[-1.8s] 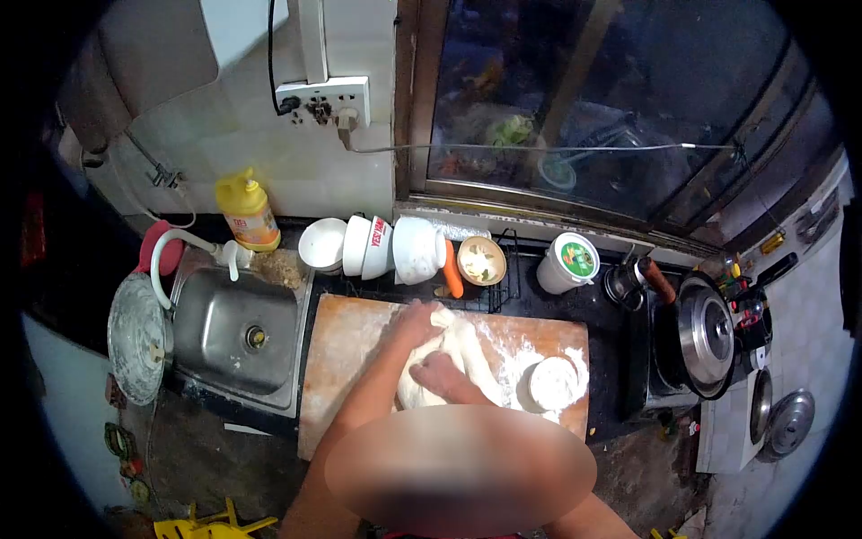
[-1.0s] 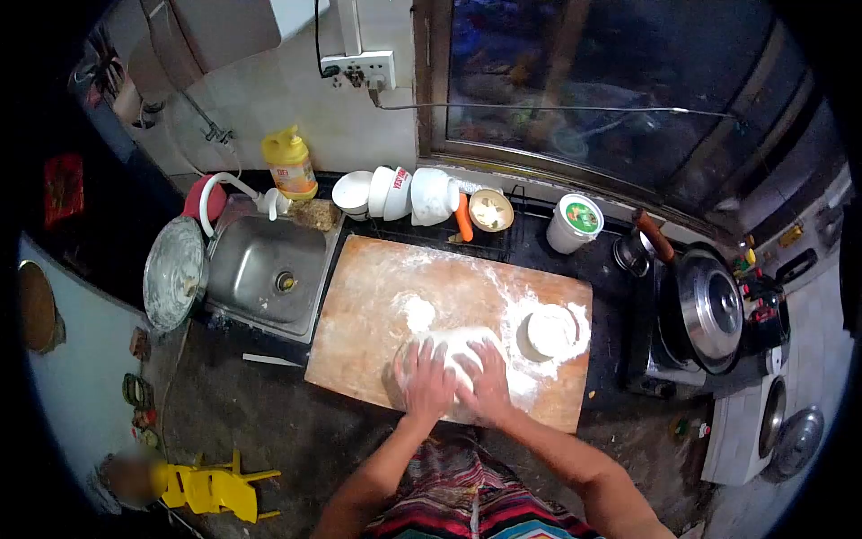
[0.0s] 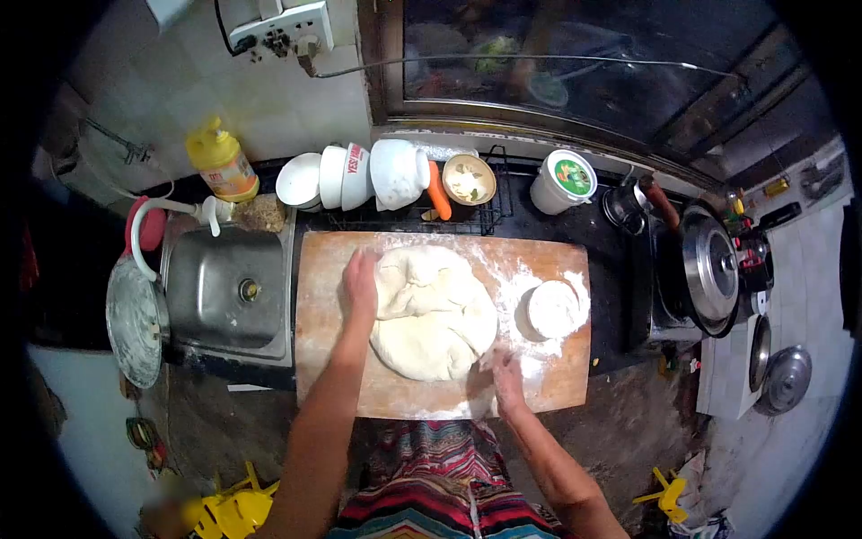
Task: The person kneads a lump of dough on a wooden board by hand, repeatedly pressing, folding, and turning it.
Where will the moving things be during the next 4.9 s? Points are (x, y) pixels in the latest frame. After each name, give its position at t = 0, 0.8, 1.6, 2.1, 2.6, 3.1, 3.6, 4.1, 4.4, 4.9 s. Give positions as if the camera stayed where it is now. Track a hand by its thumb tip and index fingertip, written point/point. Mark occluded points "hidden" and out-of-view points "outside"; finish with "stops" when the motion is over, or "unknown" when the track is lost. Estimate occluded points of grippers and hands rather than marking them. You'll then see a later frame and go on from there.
large lump of white dough: (432, 313) (421, 297) (423, 297) (421, 297) (422, 298) (412, 296) (412, 284) (443, 345) (436, 359) (396, 292)
left hand: (372, 252)/(379, 256) (410, 292)/(401, 281) (410, 285)/(405, 276) (409, 284)/(405, 275) (409, 290)/(403, 279) (415, 335)/(406, 307) (399, 256)/(388, 232) (425, 319)/(412, 301) (431, 377)/(417, 355) (390, 244)/(381, 246)
right hand: (492, 349)/(488, 351) (465, 336)/(468, 325) (457, 337)/(465, 339) (448, 340)/(461, 340) (446, 325)/(459, 326) (455, 302)/(463, 292) (411, 247)/(418, 228) (458, 395)/(451, 378) (454, 392)/(442, 347) (419, 280)/(425, 238)

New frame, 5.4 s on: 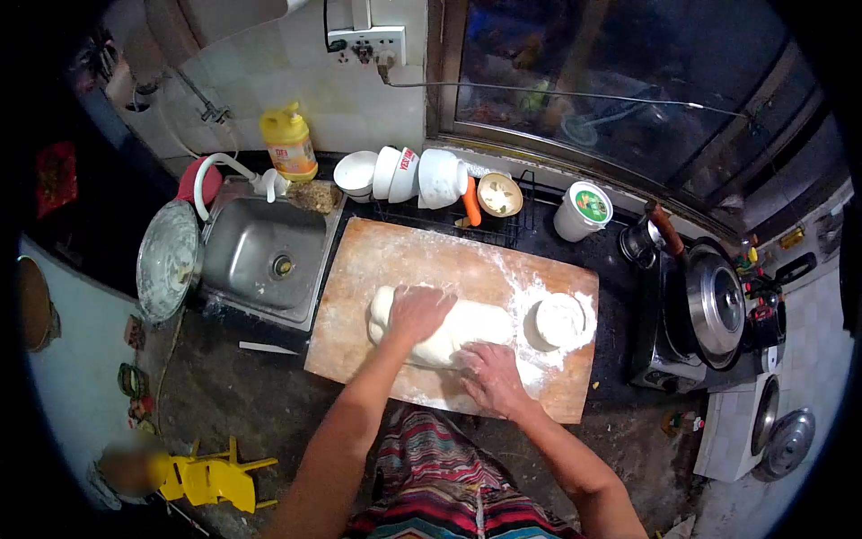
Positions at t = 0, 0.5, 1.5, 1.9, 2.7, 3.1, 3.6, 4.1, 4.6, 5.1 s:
large lump of white dough: (440, 327) (435, 324) (419, 355) (412, 353) (431, 314) (421, 311) (431, 313) (438, 309) (459, 350) (458, 336)
left hand: (451, 300)/(436, 300) (435, 315)/(426, 292) (440, 360)/(434, 339) (438, 358)/(432, 336) (400, 311)/(402, 316) (441, 347)/(449, 345) (452, 321)/(434, 314) (417, 256)/(392, 246) (484, 389)/(485, 367) (469, 353)/(456, 325)
right hand: (463, 383)/(459, 353) (452, 323)/(459, 296) (466, 326)/(463, 313) (427, 314)/(421, 304) (465, 334)/(463, 327) (481, 335)/(479, 302) (456, 345)/(471, 329) (462, 335)/(479, 326) (495, 372)/(471, 305) (475, 371)/(471, 336)

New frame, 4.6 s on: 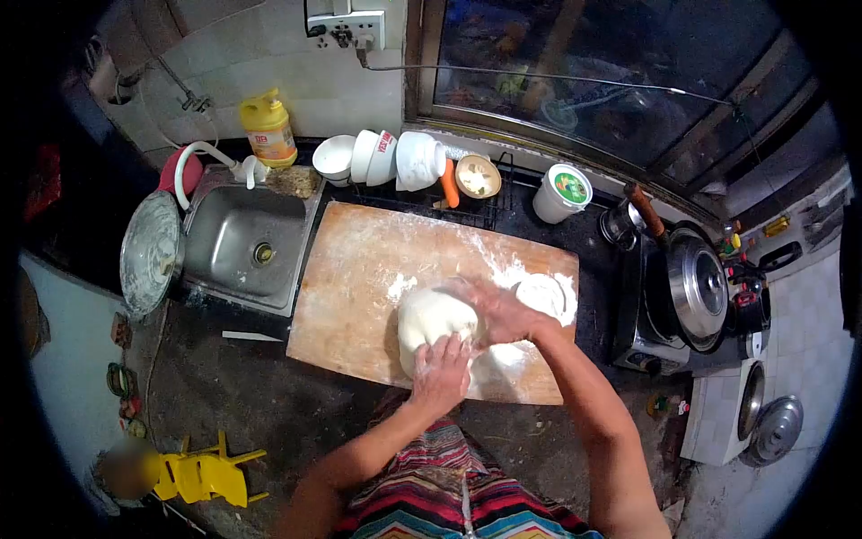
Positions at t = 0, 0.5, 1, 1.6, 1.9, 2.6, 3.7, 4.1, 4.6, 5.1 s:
large lump of white dough: (438, 330) (437, 320) (427, 287) (428, 344) (419, 313) (410, 291) (404, 298) (409, 290) (402, 294) (414, 289)
left hand: (464, 369)/(464, 347) (448, 333)/(434, 305) (425, 228)/(415, 232) (438, 349)/(431, 323) (423, 294)/(417, 271) (439, 240)/(426, 249) (423, 249)/(419, 250) (388, 323)/(399, 335) (408, 285)/(393, 268) (493, 376)/(483, 346)
right hand: (474, 352)/(449, 285) (455, 352)/(450, 317) (436, 271)/(452, 235) (452, 348)/(456, 319) (438, 297)/(445, 273) (429, 316)/(434, 294) (472, 352)/(470, 341) (461, 324)/(469, 312) (427, 332)/(440, 320) (544, 322)/(549, 316)

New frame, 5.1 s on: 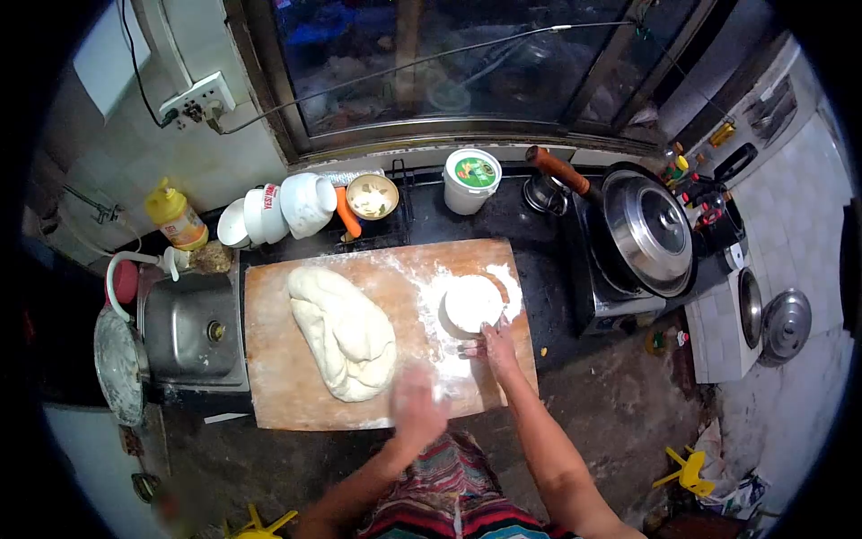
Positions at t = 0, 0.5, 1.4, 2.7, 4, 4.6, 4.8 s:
large lump of white dough: (343, 333) (343, 333) (343, 333) (371, 351) (376, 324) (376, 368) (379, 357)
small white bowl of flour: (473, 305) (502, 300) (499, 308) (491, 303) stops
left hand: (445, 397)/(425, 370) (470, 336)/(460, 322) (427, 344)/(425, 339) (389, 371)/(385, 349) (360, 275)/(357, 275) (395, 390)/(396, 393) (386, 356)/(388, 358)
right hand: (484, 325)/(491, 315) (523, 319)/(519, 302) (516, 322)/(508, 311) (411, 323)/(421, 294) (380, 298)/(384, 271) (428, 391)/(414, 335) (411, 365)/(413, 310)

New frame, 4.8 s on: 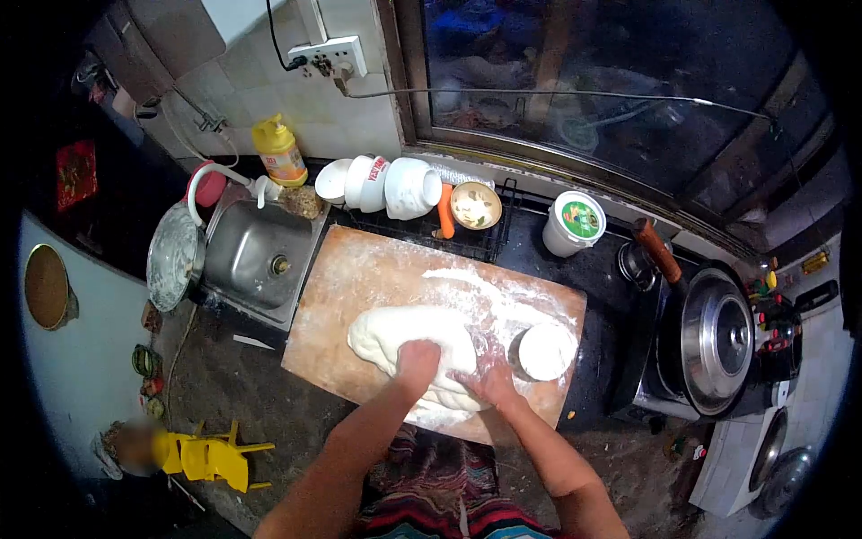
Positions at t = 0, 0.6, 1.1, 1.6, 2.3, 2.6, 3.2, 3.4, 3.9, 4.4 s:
large lump of white dough: (422, 354) (420, 343) (422, 346) (432, 328) (430, 342) (433, 380) (429, 323) (429, 321) (436, 381) (428, 339)
left hand: (428, 357)/(429, 359) (423, 390)/(421, 388) (460, 363)/(458, 333) (399, 307)/(383, 278) (435, 350)/(441, 338) (444, 411)/(443, 398) (435, 290)/(423, 274) (431, 267)/(421, 262) (428, 417)/(426, 410) (440, 348)/(439, 349)
right hand: (447, 377)/(472, 329) (450, 355)/(477, 341) (451, 384)/(440, 381) (437, 350)/(447, 355) (445, 366)/(448, 349) (467, 396)/(442, 341) (452, 317)/(447, 281) (448, 303)/(453, 272) (465, 443)/(450, 400) (459, 357)/(463, 303)

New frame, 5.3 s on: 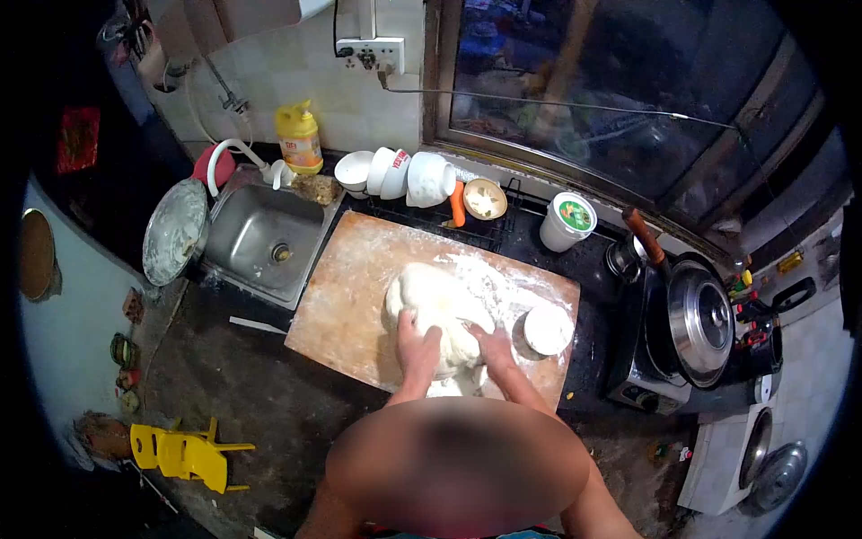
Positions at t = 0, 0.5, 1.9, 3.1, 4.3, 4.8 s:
large lump of white dough: (436, 318) (454, 302) (452, 311) (439, 296) (432, 295) (430, 331)
left hand: (439, 328)/(420, 309) (475, 308)/(475, 303) (462, 312)/(467, 291) (447, 250)/(435, 246) (435, 255)/(427, 254) (454, 307)/(440, 303)
right hand: (467, 325)/(481, 324) (475, 329)/(487, 305) (478, 350)/(473, 327) (455, 278)/(471, 254) (457, 295)/(472, 259) (457, 382)/(452, 349)

